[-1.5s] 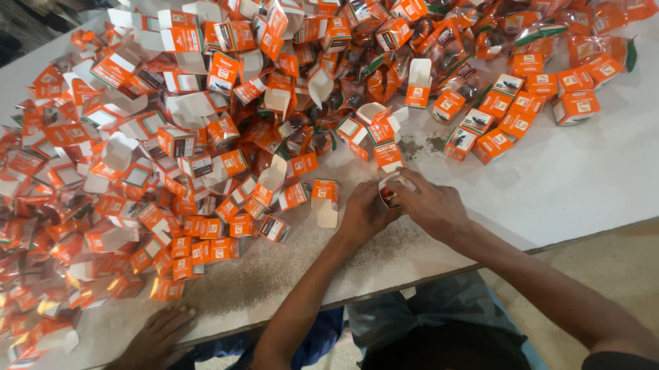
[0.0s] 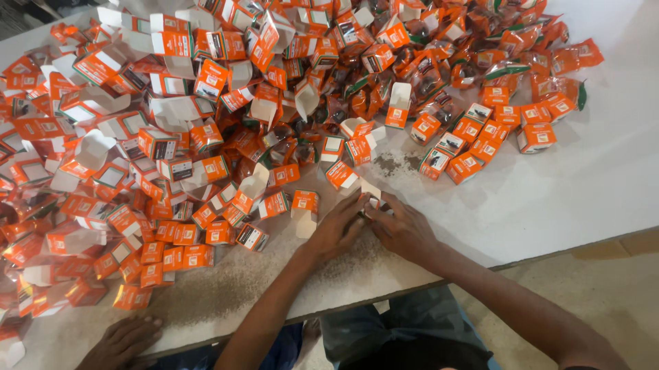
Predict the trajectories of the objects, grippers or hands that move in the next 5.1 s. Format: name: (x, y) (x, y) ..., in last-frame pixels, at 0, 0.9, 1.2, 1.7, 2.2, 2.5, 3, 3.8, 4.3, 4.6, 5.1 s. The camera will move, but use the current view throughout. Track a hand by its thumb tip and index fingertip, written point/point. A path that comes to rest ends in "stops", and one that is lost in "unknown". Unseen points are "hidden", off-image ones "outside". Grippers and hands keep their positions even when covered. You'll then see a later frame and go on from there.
small orange carton: (371, 201) (356, 197) (355, 200) (357, 203) (389, 175) (414, 139) (448, 139) stops
small orange carton: (341, 175) (341, 175) (341, 175) (341, 175) (328, 173) (334, 181) (345, 194) (379, 234) (382, 237) (383, 226) (383, 216)
orange and clear plastic packet: hidden hidden hidden hidden hidden hidden hidden hidden (339, 125) (375, 104) (423, 228)
left hand: (359, 220)/(367, 196) (355, 215)/(351, 209) (355, 212)/(347, 201) (358, 217)/(352, 207) (339, 202)/(348, 182) (332, 176)/(340, 153) (363, 204)/(359, 186) (409, 264)/(400, 257) (409, 273)/(403, 258) (411, 261)/(410, 237) (402, 243)/(395, 198)
right hand: (374, 227)/(368, 208) (366, 213)/(361, 199) (368, 212)/(364, 196) (366, 212)/(360, 203) (392, 191)/(392, 183) (416, 149)/(419, 141) (357, 92)/(368, 66) (339, 131)/(345, 92) (331, 135)/(345, 119) (367, 122)/(372, 104) (424, 241)/(426, 214)

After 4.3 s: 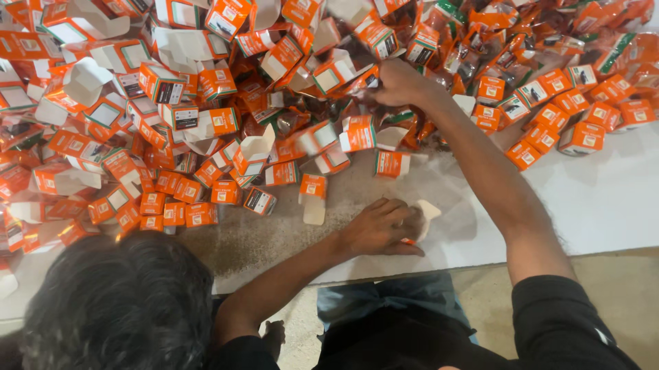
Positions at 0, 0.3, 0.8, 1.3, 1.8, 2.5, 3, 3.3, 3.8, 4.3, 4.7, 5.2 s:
small orange carton: (414, 226) (415, 214) (410, 197) (407, 193) (410, 200) (412, 198) (418, 197) (420, 203) (410, 201) (411, 190) (407, 184) (411, 178)
orange and clear plastic packet: (362, 82) (412, 66) (439, 210) (417, 187) (410, 197) (410, 198) (418, 198) (416, 205) (406, 203) hidden hidden hidden
left hand: (414, 251)/(410, 236) (418, 240)/(422, 216) (411, 220)/(412, 174) (414, 219)/(411, 170) (414, 225)/(417, 171) (412, 220)/(419, 178) (415, 220)/(411, 186) (415, 223)/(410, 191) (413, 220)/(405, 185) (410, 205)/(406, 179) (404, 192)/(399, 171) (401, 194)/(404, 164)
right hand: (353, 93)/(370, 76) (400, 85)/(409, 65) (438, 224)/(445, 195) (416, 208)/(420, 190) (414, 213)/(412, 197) (413, 210)/(416, 197) (426, 203)/(431, 200) (421, 213)/(420, 194) (410, 204)/(412, 195) (398, 214)/(411, 186) (408, 208)/(420, 180) (410, 197)/(415, 168)

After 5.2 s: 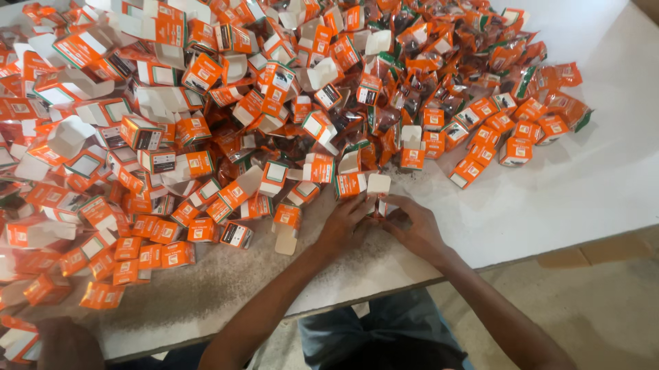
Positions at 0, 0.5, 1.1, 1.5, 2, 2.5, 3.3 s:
small orange carton: (379, 206) (374, 210) (371, 216) (371, 214) (372, 219) (441, 168) (448, 167)
small orange carton: (350, 185) (350, 185) (350, 185) (350, 185) (350, 185) (351, 184) (361, 199)
orange and clear plastic packet: hidden hidden (387, 147) (387, 147) (387, 147) (387, 147) (383, 168)
left hand: (373, 223)/(372, 195) (370, 230)/(369, 213) (369, 229)/(365, 217) (365, 230)/(368, 217) (367, 236)/(364, 230) (356, 217)/(361, 197) (363, 227)/(362, 208)
right hand: (382, 225)/(383, 197) (377, 231)/(373, 208) (380, 230)/(377, 212) (378, 227)/(372, 212) (379, 234)/(374, 224) (421, 200)/(421, 183) (393, 163)/(399, 164)

